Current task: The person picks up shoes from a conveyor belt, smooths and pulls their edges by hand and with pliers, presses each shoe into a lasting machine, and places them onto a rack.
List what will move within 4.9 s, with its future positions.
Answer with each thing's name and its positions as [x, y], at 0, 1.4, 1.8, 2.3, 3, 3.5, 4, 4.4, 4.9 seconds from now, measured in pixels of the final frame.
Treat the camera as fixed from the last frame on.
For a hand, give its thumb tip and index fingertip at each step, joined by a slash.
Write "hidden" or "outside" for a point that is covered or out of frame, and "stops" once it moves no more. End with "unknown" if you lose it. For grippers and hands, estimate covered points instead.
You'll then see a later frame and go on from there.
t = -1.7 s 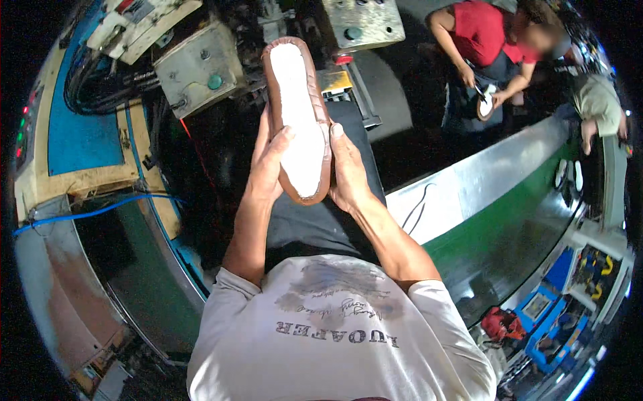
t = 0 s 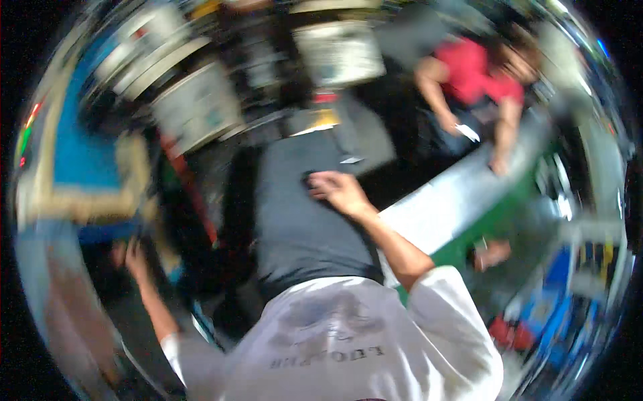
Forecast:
brown leather shoe with white insole: [247, 4] [247, 4] [247, 4] [247, 4] [247, 4] [247, 4] [280, 32] [218, 133] [248, 179]
brown leather shoe with white insole: [490, 254] [487, 270] [471, 288] [463, 229] [358, 194] [355, 176] [351, 31] [266, 1] [266, 12]
left hand: [136, 238]/[133, 230] [305, 169]/[309, 164] [340, 174]/[344, 170] [433, 176]/[440, 158] [338, 152]/[335, 144] [318, 136]/[320, 135] [271, 19]/[273, 20] [179, 141]/[233, 121] [219, 170]/[258, 162]
right hand: [320, 181]/[315, 178] [475, 269]/[488, 264] [454, 285]/[466, 297] [428, 240]/[442, 225] [353, 238]/[359, 195] [362, 236]/[349, 211] [357, 127]/[347, 87] [278, 59]/[266, 29] [271, 66]/[262, 33]

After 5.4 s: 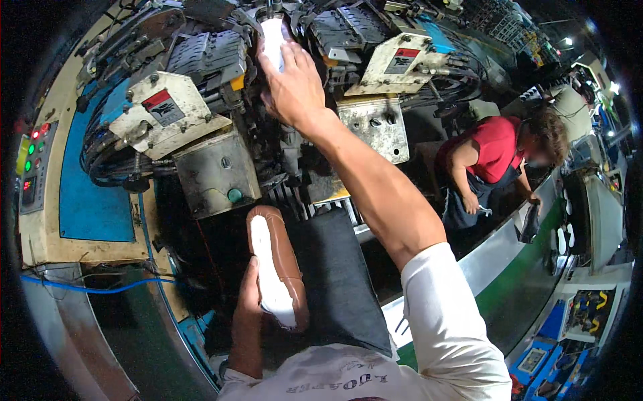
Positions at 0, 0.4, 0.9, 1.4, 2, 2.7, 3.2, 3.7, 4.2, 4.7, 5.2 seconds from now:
brown leather shoe with white insole: [276, 269] [279, 251] [310, 263] [365, 281] [358, 302] [303, 298] [135, 316] hidden hidden hidden hidden
brown leather shoe with white insole: [276, 55] [269, 54] hidden hidden hidden hidden [286, 71] [286, 71] [286, 71] [286, 71] [301, 119]
left hand: [251, 259]/[277, 253] [253, 242]/[271, 238] [293, 243]/[298, 227] [344, 290]/[331, 257] [341, 308]/[332, 266] [308, 329]/[289, 306] [157, 315]/[135, 312] [291, 248]/[294, 238] [293, 223]/[300, 220] [240, 89]/[249, 96] [276, 85]/[287, 88]
right hand: [264, 91]/[263, 54] [256, 81]/[257, 47] [336, 268]/[325, 251] [378, 279]/[364, 255] [373, 300]/[357, 275] [352, 280]/[349, 255] [346, 268]/[342, 259] [351, 271]/[345, 264] [349, 270]/[343, 263] [364, 274]/[360, 266] [399, 317]/[413, 309]

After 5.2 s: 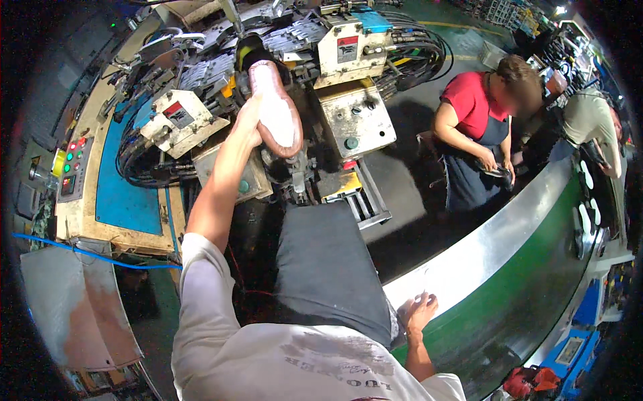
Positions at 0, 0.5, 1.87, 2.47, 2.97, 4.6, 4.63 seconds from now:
brown leather shoe with white insole: [275, 108] [319, 233] [321, 267] [322, 269] [358, 278] hidden hidden
metal lasting pliers: [413, 306] [427, 288] [340, 270] [349, 280] hidden [439, 322] [439, 322]
left hand: [262, 89]/[272, 92] [320, 222]/[317, 201] [326, 287]/[318, 252] [330, 290]/[314, 251] [327, 300]/[345, 294] [386, 270]/[393, 268] [384, 274]/[392, 270]
right hand: [412, 301]/[426, 292] [428, 294]/[430, 296] [363, 272]/[366, 265] [371, 286]/[374, 275] [422, 292]/[427, 279] [436, 388]/[434, 390] [430, 386]/[428, 389]

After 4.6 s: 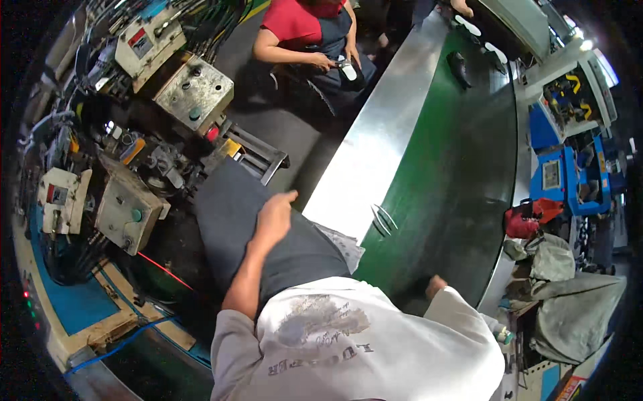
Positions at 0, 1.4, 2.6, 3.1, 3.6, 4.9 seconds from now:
left hand: [287, 200]/[294, 193] [297, 209]/[304, 203] [296, 204]/[301, 199] [301, 203]/[304, 198] stops
right hand: [435, 275]/[436, 279] [356, 288]/[355, 284] [373, 279]/[395, 294] [374, 278]/[396, 293] [374, 279]/[397, 294] [370, 287]/[395, 302]

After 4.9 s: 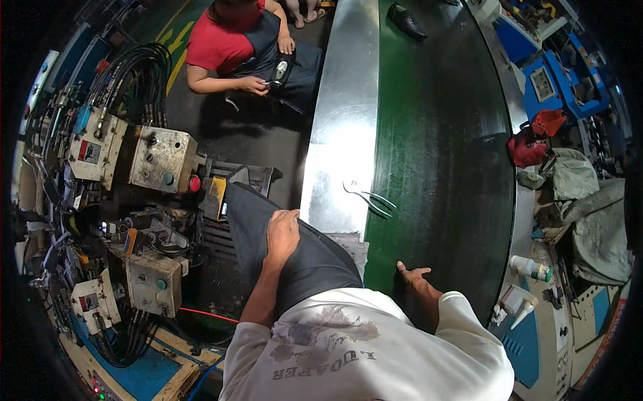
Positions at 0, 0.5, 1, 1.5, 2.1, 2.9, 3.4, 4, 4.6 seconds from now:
right hand: [397, 266]/[427, 271] [399, 268]/[428, 277] [403, 286]/[404, 275] [402, 290]/[406, 277] [402, 292]/[401, 278] [396, 279]/[427, 285] [400, 258]/[419, 266] [394, 269]/[410, 269] [396, 277]/[406, 277]

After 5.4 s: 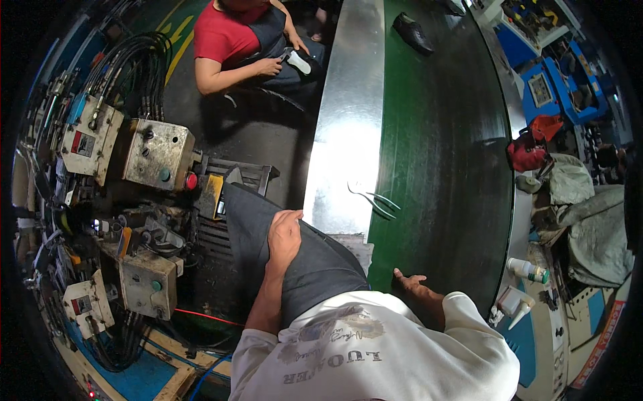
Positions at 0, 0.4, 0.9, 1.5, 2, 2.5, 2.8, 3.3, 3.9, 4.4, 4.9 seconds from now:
left hand: [295, 221]/[300, 212] [296, 220]/[300, 212] [296, 219]/[301, 213] [295, 220]/[300, 212] [296, 218]/[302, 210] [295, 218]/[301, 211] [297, 218]/[303, 210] [297, 219]/[301, 211] [296, 218]/[301, 212] [297, 219]/[301, 212] [337, 139]/[344, 129]
right hand: [406, 289]/[395, 276] [406, 289]/[397, 279] [410, 292]/[404, 281] [399, 297]/[396, 288] [400, 291]/[393, 281] [393, 294]/[409, 282] [392, 288]/[419, 288] [392, 286]/[424, 290] [399, 269]/[431, 264] [393, 267]/[426, 264] [443, 155]/[454, 139]

